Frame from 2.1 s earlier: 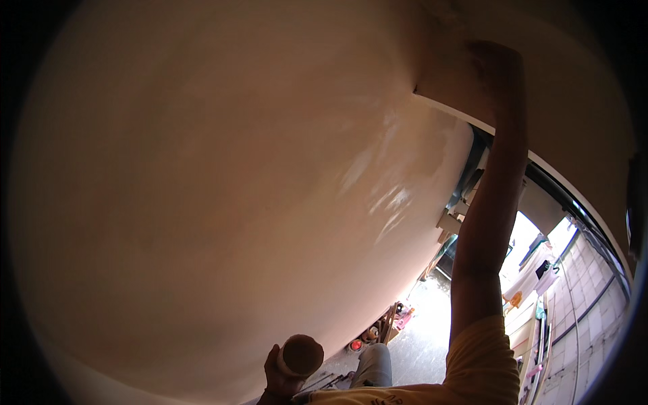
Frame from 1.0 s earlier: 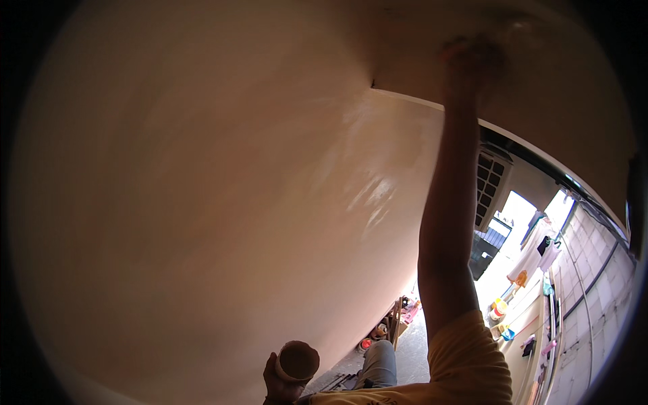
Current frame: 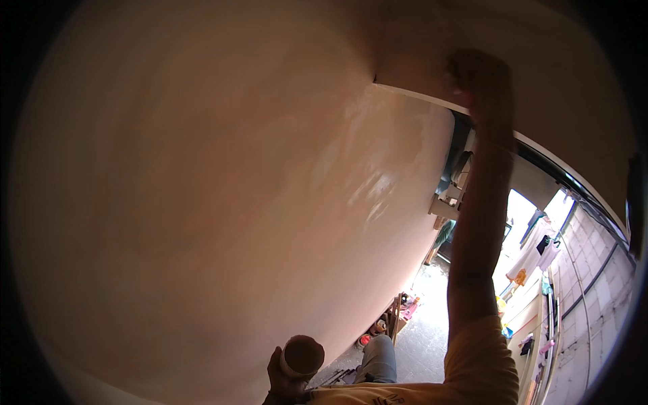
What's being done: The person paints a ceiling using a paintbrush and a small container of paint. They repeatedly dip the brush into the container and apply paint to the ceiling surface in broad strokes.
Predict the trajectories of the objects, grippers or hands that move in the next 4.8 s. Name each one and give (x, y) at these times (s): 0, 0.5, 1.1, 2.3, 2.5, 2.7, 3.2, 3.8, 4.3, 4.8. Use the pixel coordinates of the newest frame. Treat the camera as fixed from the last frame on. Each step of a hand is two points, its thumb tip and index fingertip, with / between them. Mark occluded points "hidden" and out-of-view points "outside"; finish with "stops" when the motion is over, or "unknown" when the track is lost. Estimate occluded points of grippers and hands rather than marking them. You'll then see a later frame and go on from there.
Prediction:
wide paintbrush with red-tipped handle: (466, 71) (556, 102) (416, 197) (396, 273) (416, 215) (414, 80) (400, 95) (365, 116) (393, 70) (425, 33)
right hand: (453, 61)/(448, 59) (561, 108)/(559, 95) (411, 218)/(412, 211) (416, 277)/(415, 273) (421, 230)/(428, 221) (401, 85)/(412, 76) (386, 98)/(389, 91) (368, 111)/(371, 104) (382, 69)/(386, 62) (408, 36)/(410, 26)

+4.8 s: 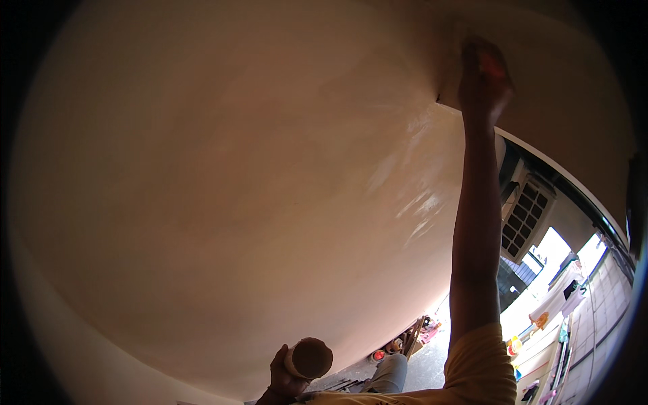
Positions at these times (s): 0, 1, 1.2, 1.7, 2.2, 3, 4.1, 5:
wide paintbrush with red-tipped handle: (476, 49) (422, 47) (448, 50) (450, 73) (430, 45) (370, 116) (382, 344) (332, 348)
right hand: (459, 50)/(461, 40) (418, 53)/(419, 46) (437, 51)/(442, 43) (434, 76)/(435, 69) (436, 60)/(442, 53) (376, 111)/(377, 105) (398, 350)/(410, 334) (330, 353)/(332, 343)

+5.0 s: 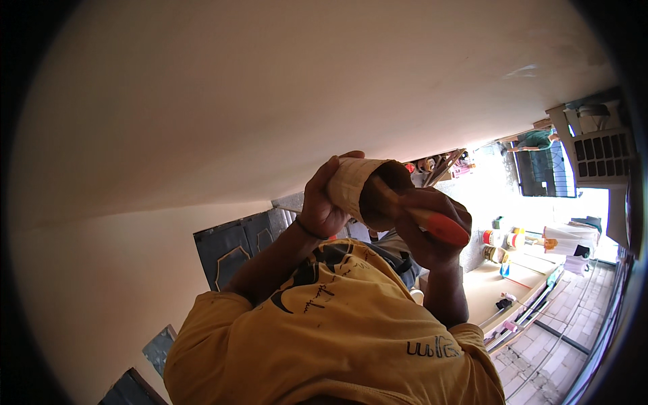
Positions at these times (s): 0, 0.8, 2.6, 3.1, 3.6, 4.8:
small round paint container: (369, 191) (359, 192) (389, 177) (395, 179) (398, 175) (383, 170)
wide paintbrush with red-tipped handle: (403, 205) (421, 211) (449, 176) hidden hidden hidden
left hand: (332, 157)/(362, 155) (336, 175)/(355, 164) (360, 147)/(395, 154) (365, 149)/(399, 155) (368, 149)/(404, 156) (350, 147)/(385, 150)
right hand: (397, 210)/(407, 199) (425, 222)/(435, 213) (469, 182)/(461, 176) unknown

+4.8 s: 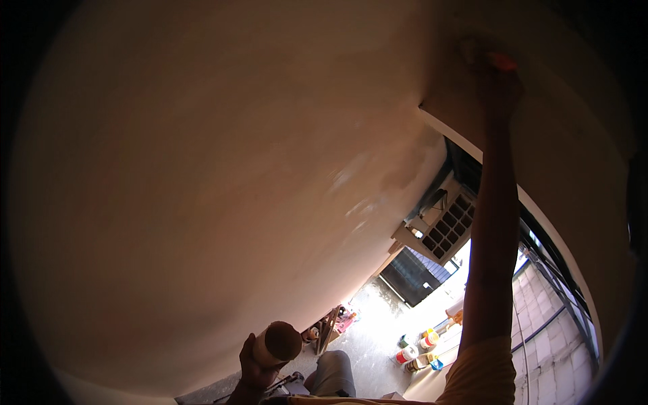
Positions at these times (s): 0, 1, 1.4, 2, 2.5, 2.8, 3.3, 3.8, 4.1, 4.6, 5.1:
small round paint container: (277, 344) (268, 353) (267, 354) (271, 350) (295, 354) (299, 355) (293, 354) (296, 356) (293, 353) (287, 359) (288, 358)
wide paintbrush with red-tipped handle: (484, 56) (443, 126) (420, 151) (503, 109) (584, 155) (624, 219) (533, 110) (617, 230) (593, 183) (520, 99) (565, 144)
left hand: (249, 334)/(274, 330) (238, 342)/(263, 336) (238, 342)/(262, 337) (244, 337)/(267, 334) (270, 339)/(293, 338) (272, 337)/(298, 338) (270, 342)/(290, 341) (287, 360)/(288, 340) (272, 337)/(296, 337) (265, 351)/(282, 343) (264, 345)/(286, 343)
right hand: (482, 64)/(489, 58) (445, 149)/(437, 123) (424, 165)/(416, 139) (498, 115)/(500, 109) (577, 157)/(585, 155) (620, 230)/(627, 227) (517, 106)/(529, 105) (617, 242)/(623, 238) (591, 180)/(600, 177) (508, 98)/(519, 105) (551, 136)/(555, 130)

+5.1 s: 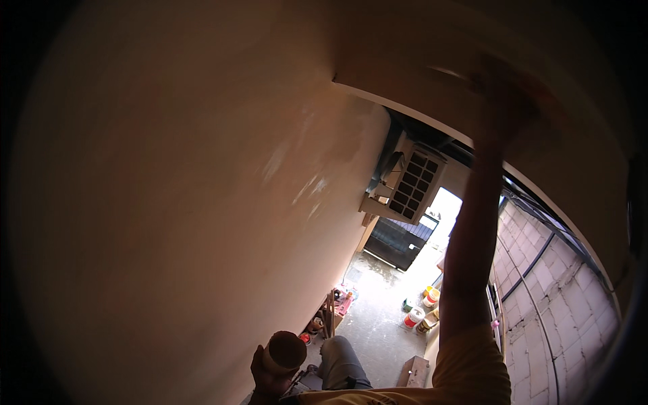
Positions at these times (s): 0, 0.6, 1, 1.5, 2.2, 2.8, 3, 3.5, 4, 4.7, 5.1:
small round paint container: (285, 352) (280, 353) (281, 356) (285, 356) (284, 353) (289, 354) (291, 354) (287, 355) (274, 358) (273, 358) (265, 360)
wide paintbrush with red-tipped handle: (496, 77) (425, 57) (369, 137) (370, 112) (383, 63) (393, 153) (378, 216) (372, 273) (341, 95) (356, 87) (379, 62)
left hand: (258, 346)/(278, 339) (255, 347)/(275, 340) (253, 349)/(273, 341) (257, 349)/(277, 340) (255, 348)/(275, 339) (261, 346)/(282, 338) (264, 345)/(287, 338) (260, 344)/(280, 339) (248, 350)/(267, 342) (244, 353)/(263, 343) (241, 355)/(260, 345)
right hand: (478, 73)/(482, 66) (410, 66)/(409, 49) (369, 151)/(365, 133) (371, 119)/(370, 106) (364, 84)/(363, 76) (388, 173)/(387, 155) (373, 232)/(375, 219) (378, 275)/(381, 270) (335, 99)/(343, 95) (348, 85)/(354, 89) (378, 64)/(387, 63)

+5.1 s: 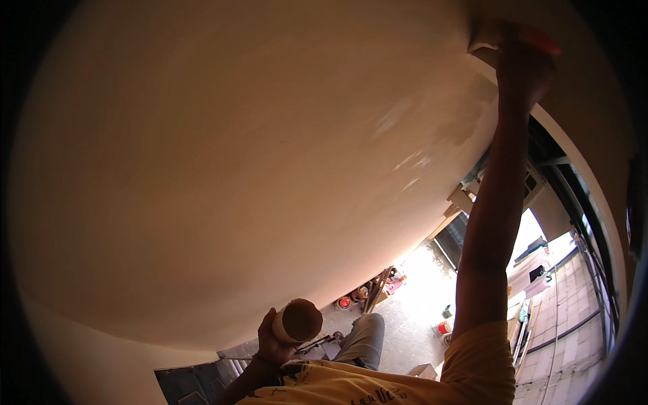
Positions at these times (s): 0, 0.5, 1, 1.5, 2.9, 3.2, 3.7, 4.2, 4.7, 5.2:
wide paintbrush with red-tipped handle: (511, 37) (505, 78) (412, 235) (421, 275) (450, 116) (479, 166) (442, 96) (407, 238) (401, 84) (425, 73)
left hand: (275, 309)/(300, 305) (268, 308)/(294, 303) (271, 306)/(294, 302) (299, 321)/(308, 307) (272, 313)/(296, 309) (281, 312)/(304, 308) (283, 310)/(305, 305) (278, 306)/(305, 304) (274, 306)/(301, 303) (261, 309)/(286, 304)
right hand: (510, 39)/(520, 42) (499, 70)/(512, 77) (427, 236)/(427, 234) (434, 274)/(431, 274) (445, 114)/(453, 112) (467, 161)/(484, 161) (423, 108)/(435, 104) (412, 250)/(419, 245) (422, 96)/(428, 86) (418, 75)/(425, 64)

